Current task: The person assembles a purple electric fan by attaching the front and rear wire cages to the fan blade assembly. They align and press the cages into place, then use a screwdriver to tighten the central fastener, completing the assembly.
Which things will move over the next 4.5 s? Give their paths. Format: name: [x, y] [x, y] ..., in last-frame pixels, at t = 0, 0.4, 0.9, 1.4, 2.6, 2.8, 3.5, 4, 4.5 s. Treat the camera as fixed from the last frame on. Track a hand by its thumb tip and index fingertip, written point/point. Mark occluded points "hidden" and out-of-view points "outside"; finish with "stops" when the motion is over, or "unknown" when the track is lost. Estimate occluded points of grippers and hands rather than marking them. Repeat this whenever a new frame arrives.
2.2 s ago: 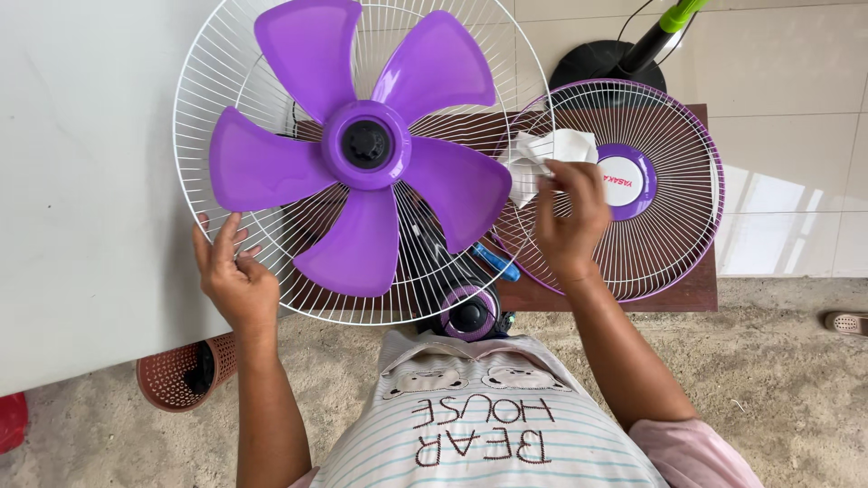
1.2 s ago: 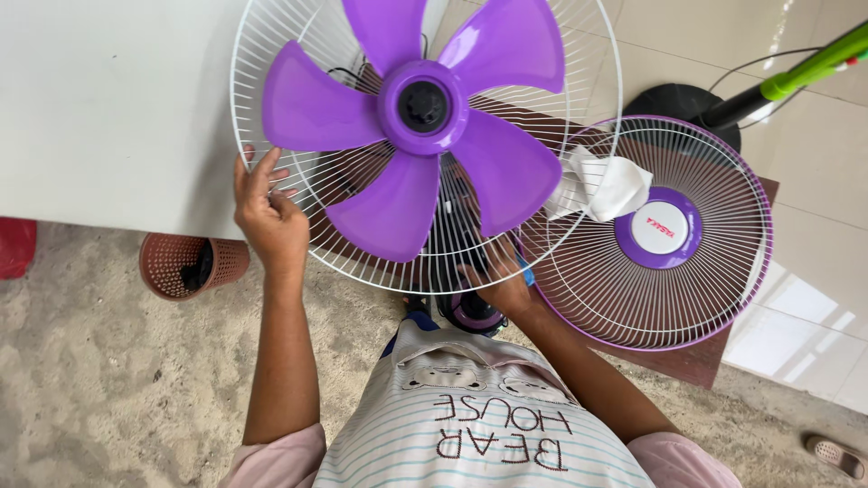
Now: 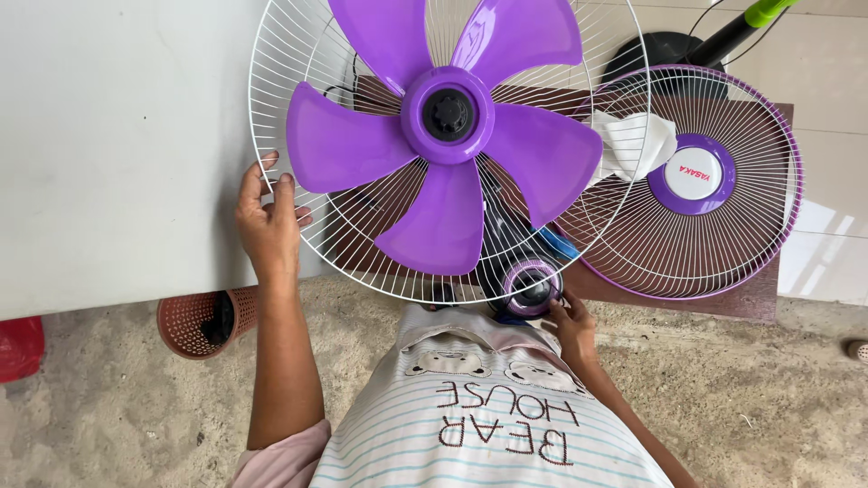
purple electric fan with white rear cage: [448, 115] [456, 112] [427, 114] [415, 97] [413, 99] [445, 109] stops
white cloth: [631, 145] [631, 145] [631, 145] [631, 145] [631, 145] [631, 145] [679, 133] [679, 133] [860, 250]
left hand: [285, 180]/[276, 156] [300, 200]/[285, 173] [277, 213]/[263, 187] [275, 218]/[255, 191] [461, 222]/[452, 186] [550, 253]/[563, 221] [657, 271]/[673, 247] [636, 279]/[639, 262] [660, 256]/[674, 225]
right hand: [555, 300]/[563, 288] [581, 285]/[593, 270] [568, 273]/[581, 255] [556, 248]/[569, 234] [554, 240]/[568, 215] [571, 240]/[583, 218] [636, 177]/[684, 119] [675, 155]/[687, 145] [811, 276]/[817, 265]

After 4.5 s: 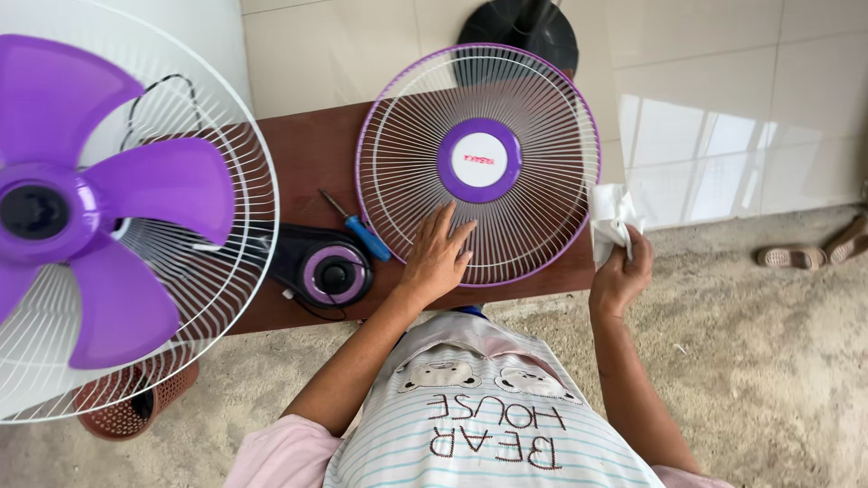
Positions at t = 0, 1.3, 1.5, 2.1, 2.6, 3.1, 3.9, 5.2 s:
purple-rimmed front wire cage with logo: [479, 160] [486, 165] [488, 167] [494, 175] [531, 179] [541, 162] [476, 95] [433, 88]
white cloth: [614, 220] [612, 186] [618, 188] [628, 204] [646, 224] [621, 220] [551, 265] [485, 370]
left hand: [469, 255]/[473, 223] [396, 203]/[364, 178] [396, 202]/[364, 178] [382, 197]/[364, 174] [380, 178]/[388, 181] [354, 180]/[362, 181] [327, 201]/[332, 197] [178, 345]/[157, 299]
right hand: [620, 238]/[621, 226] [615, 171]/[610, 168] [628, 171]/[619, 176] [648, 173]/[639, 155] [678, 195]/[654, 192] [644, 196]/[640, 192] [529, 230]/[527, 225] [523, 173]/[500, 158]

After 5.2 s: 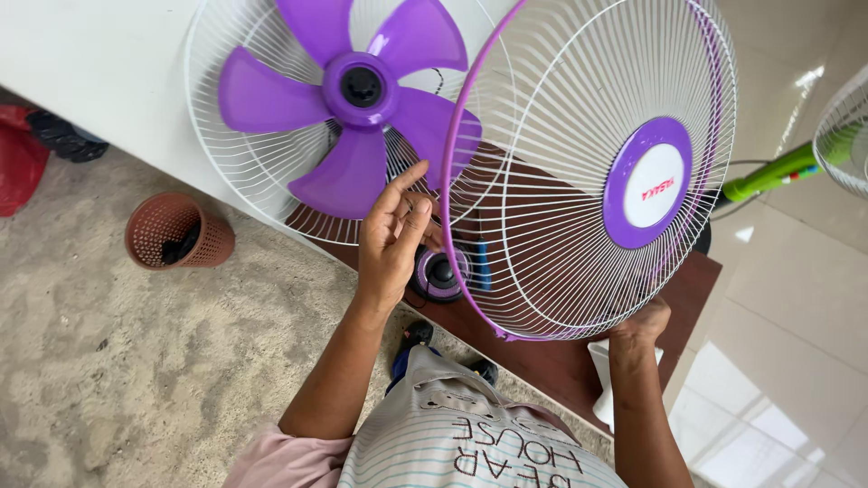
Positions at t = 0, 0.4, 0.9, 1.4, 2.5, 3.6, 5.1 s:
purple-rimmed front wire cage with logo: [637, 180] [526, 135] [455, 84] [445, 82] [590, 55] [499, 57] [432, 67]
left hand: [425, 204]/[427, 165] [327, 197]/[323, 174] [254, 193]/[265, 187] [271, 200]/[279, 201] [365, 129]/[351, 77] [297, 13]/[282, 1] [224, 110]/[229, 85]
right hand: [652, 289]/[640, 265] [616, 228]/[603, 210] [604, 157]/[581, 134] [618, 132]/[587, 128] [675, 165]/[648, 142] [674, 106]/[644, 111] [588, 203]/[571, 182]

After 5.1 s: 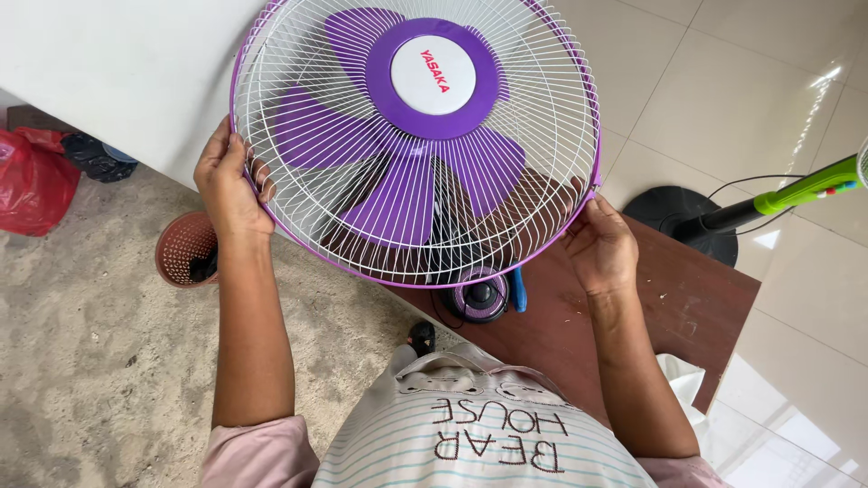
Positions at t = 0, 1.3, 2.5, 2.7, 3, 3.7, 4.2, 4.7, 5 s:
purple electric fan with white rear cage: [414, 125] [414, 125] [421, 147] [420, 147] [418, 140] [410, 134] [413, 141] [414, 128] [415, 128]
purple-rimmed front wire cage with logo: [431, 81] [444, 106] [454, 123] [460, 133] [463, 135] [474, 147] [462, 143] [435, 127] [433, 126]
left hand: [237, 134]/[242, 111] [265, 150]/[265, 126] [261, 151]/[260, 110] [262, 122]/[277, 114] [265, 119]/[280, 102] [272, 121]/[292, 112] [257, 106]/[287, 111] [240, 98]/[257, 105] [243, 99]/[271, 109]
right hand: [593, 203]/[576, 184] [568, 212]/[567, 192] [610, 182]/[588, 187] [608, 174]/[587, 179] [611, 174]/[592, 174] [624, 178]/[604, 180] [608, 171]/[591, 171] [596, 163]/[587, 163] [594, 157]/[587, 161]

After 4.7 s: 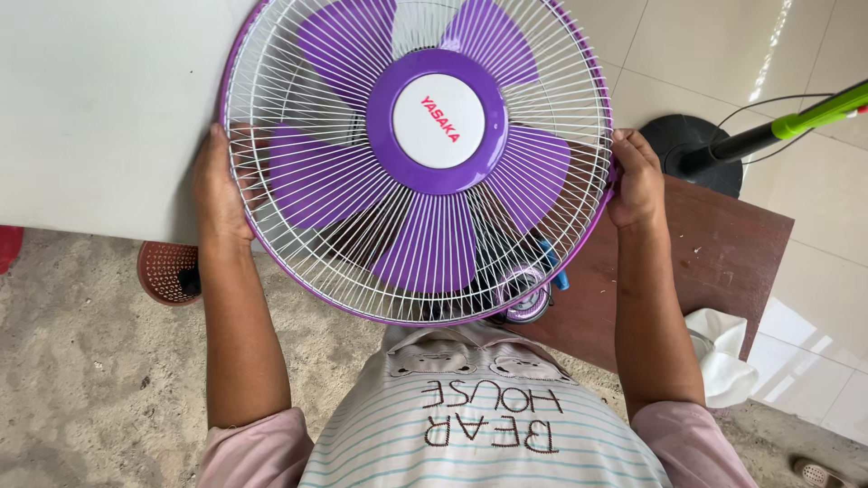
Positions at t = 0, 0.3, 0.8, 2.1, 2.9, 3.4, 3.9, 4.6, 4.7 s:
purple electric fan with white rear cage: [423, 144] [423, 142] [424, 152] [429, 150] [434, 164] [432, 172] [439, 175] [420, 149] [421, 147]
purple-rimmed front wire cage with logo: [437, 122] [435, 121] [438, 129] [449, 110] [457, 151] [455, 164] [464, 167] [440, 136] [438, 133]
left hand: [213, 125]/[234, 124] [217, 124]/[250, 126] [224, 132]/[257, 134] [242, 219]/[242, 191] [235, 201]/[252, 176] [247, 217]/[263, 196] [250, 226]/[258, 202] [218, 161]/[233, 147] [220, 156]/[237, 141]
right hand: [619, 136]/[608, 137] [616, 130]/[608, 135] [616, 112]/[595, 118] [615, 108]/[581, 97] [622, 120]/[598, 118] [581, 54]/[578, 80] [577, 47]/[571, 65] [617, 125]/[579, 103] [616, 134]/[575, 118]

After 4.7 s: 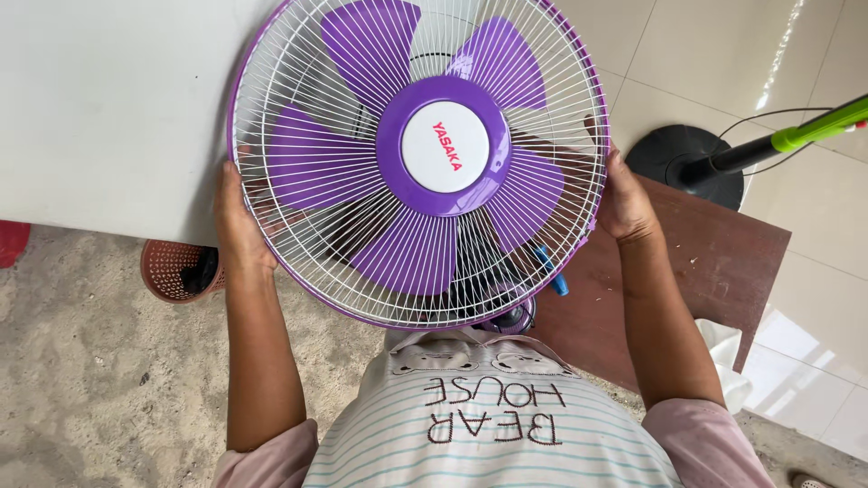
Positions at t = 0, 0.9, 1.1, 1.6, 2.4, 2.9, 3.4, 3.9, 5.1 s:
purple electric fan with white rear cage: [426, 160] [449, 145] [450, 145] [450, 148] [455, 156] [450, 155] [454, 171] [452, 184] [452, 194]
purple-rimmed front wire cage with logo: [443, 146] [468, 108] [469, 107] [468, 112] [475, 123] [468, 121] [485, 150] [487, 168] [487, 188]
left hand: [228, 165]/[245, 150] [249, 116]/[277, 101] [251, 117]/[278, 103] [246, 125]/[250, 104] [248, 135]/[243, 107] [239, 134]/[236, 110] [261, 158]/[276, 137] [257, 164]/[286, 170] [259, 163]/[281, 171]
right hand: [619, 152]/[579, 134] [645, 118]/[590, 110] [648, 116]/[593, 110] [645, 119]/[598, 117] [652, 133]/[600, 129] [652, 128]/[602, 125] [645, 140]/[591, 131] [639, 144]/[594, 139] [635, 137]/[593, 140]

